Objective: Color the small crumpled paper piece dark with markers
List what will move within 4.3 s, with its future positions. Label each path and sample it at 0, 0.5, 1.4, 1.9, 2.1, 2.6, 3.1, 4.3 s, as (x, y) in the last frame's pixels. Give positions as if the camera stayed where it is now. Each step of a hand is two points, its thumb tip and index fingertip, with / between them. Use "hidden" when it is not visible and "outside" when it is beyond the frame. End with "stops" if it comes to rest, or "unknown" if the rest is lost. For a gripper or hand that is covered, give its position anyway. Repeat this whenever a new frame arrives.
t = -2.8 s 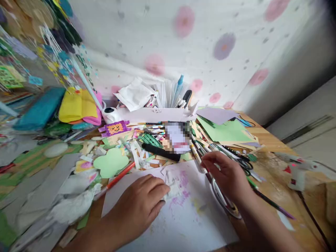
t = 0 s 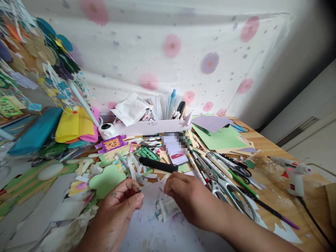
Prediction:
small white crumpled paper piece: (169, 208) (169, 208) (169, 208) (169, 208) (169, 208) (170, 207) (169, 204) (174, 202)
smartphone: (175, 150) (172, 148) (169, 148) (146, 151) (131, 155) (142, 181) stops
left hand: (143, 190)/(138, 193) (142, 191)/(141, 198) (150, 200)/(151, 202) (149, 203)/(151, 204) (158, 224)/(163, 218) (162, 220)/(163, 205) (161, 217)/(162, 203) (161, 220)/(172, 211)
right hand: (174, 194)/(165, 198) (164, 168)/(160, 169) (165, 156)/(167, 137) (149, 155)/(154, 135) (132, 163)/(138, 146) (180, 186)/(174, 187) (178, 205)/(177, 207) (180, 188)/(179, 175)

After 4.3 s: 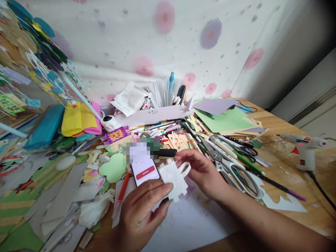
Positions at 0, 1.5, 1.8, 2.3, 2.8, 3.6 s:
small white crumpled paper piece: (174, 179) (166, 178) (166, 175) (169, 190) (171, 203) (164, 186)
left hand: (165, 196)/(174, 188) (159, 179)/(155, 177) (163, 179)/(161, 185) (165, 192)/(168, 196) (160, 210)/(173, 199) (166, 192)/(166, 184)
right hand: (181, 168)/(180, 157) (181, 173)/(179, 158) (171, 186)/(173, 178) (173, 192)/(169, 190) (177, 201)/(167, 201) (172, 189)/(172, 188)

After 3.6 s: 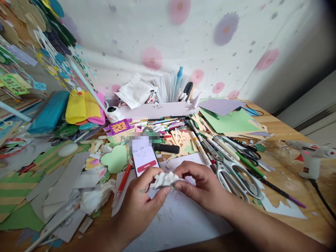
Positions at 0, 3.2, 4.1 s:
small white crumpled paper piece: (166, 181) (188, 185) (188, 185)
green marker: (251, 165) (179, 170) (179, 175)
left hand: (168, 187)/(168, 179) (165, 184)/(173, 174) (175, 208)/(185, 190)
right hand: (175, 184)/(175, 183) (244, 142)/(236, 139) (224, 166)/(224, 169)

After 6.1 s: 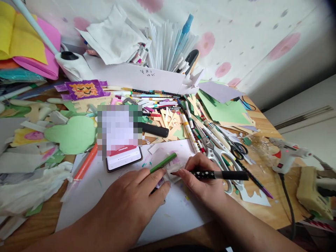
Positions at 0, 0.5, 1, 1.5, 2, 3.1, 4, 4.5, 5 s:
black patterned marker: (211, 175) (209, 177) (209, 176) (213, 172) (210, 175) (216, 174) (217, 173) (217, 169) (216, 167)
right hand: (179, 170)/(189, 175) (178, 173)/(187, 178) (178, 173)/(188, 177) (182, 166)/(191, 172) (180, 169)/(189, 174) (184, 168)/(193, 175) (186, 167)/(194, 174) (186, 165)/(195, 173) (186, 163)/(195, 171)

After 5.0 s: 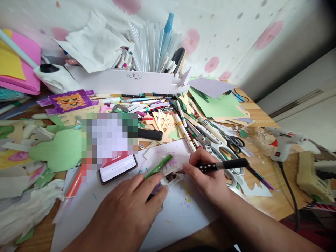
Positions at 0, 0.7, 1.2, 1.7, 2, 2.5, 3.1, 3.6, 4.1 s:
smartphone: (112, 148) (112, 148) (102, 127) (100, 111) stops
black marker cap: (151, 197) hidden hidden hidden hidden (147, 203) hidden hidden hidden
left hand: (155, 198)/(168, 190) (131, 190)/(137, 191) (120, 170)/(124, 169) (112, 160)/(115, 160) (145, 200)/(152, 193) (144, 207)/(165, 198) (140, 209)/(166, 193) (141, 209)/(166, 193) (144, 206)/(167, 192)
right hand: (183, 165)/(193, 173) (187, 160)/(194, 168) (186, 160)/(192, 169) (187, 159)/(193, 168) (186, 159)/(193, 167) (184, 163)/(192, 172) stops

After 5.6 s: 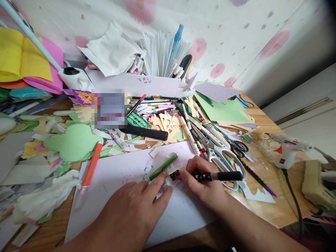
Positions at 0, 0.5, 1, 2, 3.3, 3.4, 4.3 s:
black patterned marker: (211, 177) (215, 173) (215, 173) (211, 169) (214, 167) (212, 167) (210, 179)
left hand: (152, 199)/(169, 190) (148, 199)/(169, 189) (147, 200)/(168, 190) (144, 201)/(168, 190) (143, 201)/(168, 190) (142, 202)/(169, 190) (152, 197)/(170, 187)
right hand: (183, 169)/(191, 177) (185, 168)/(194, 177) (184, 166)/(193, 175) (185, 163)/(193, 172) (188, 163)/(196, 172) (187, 165)/(196, 173) (179, 173)/(189, 182)

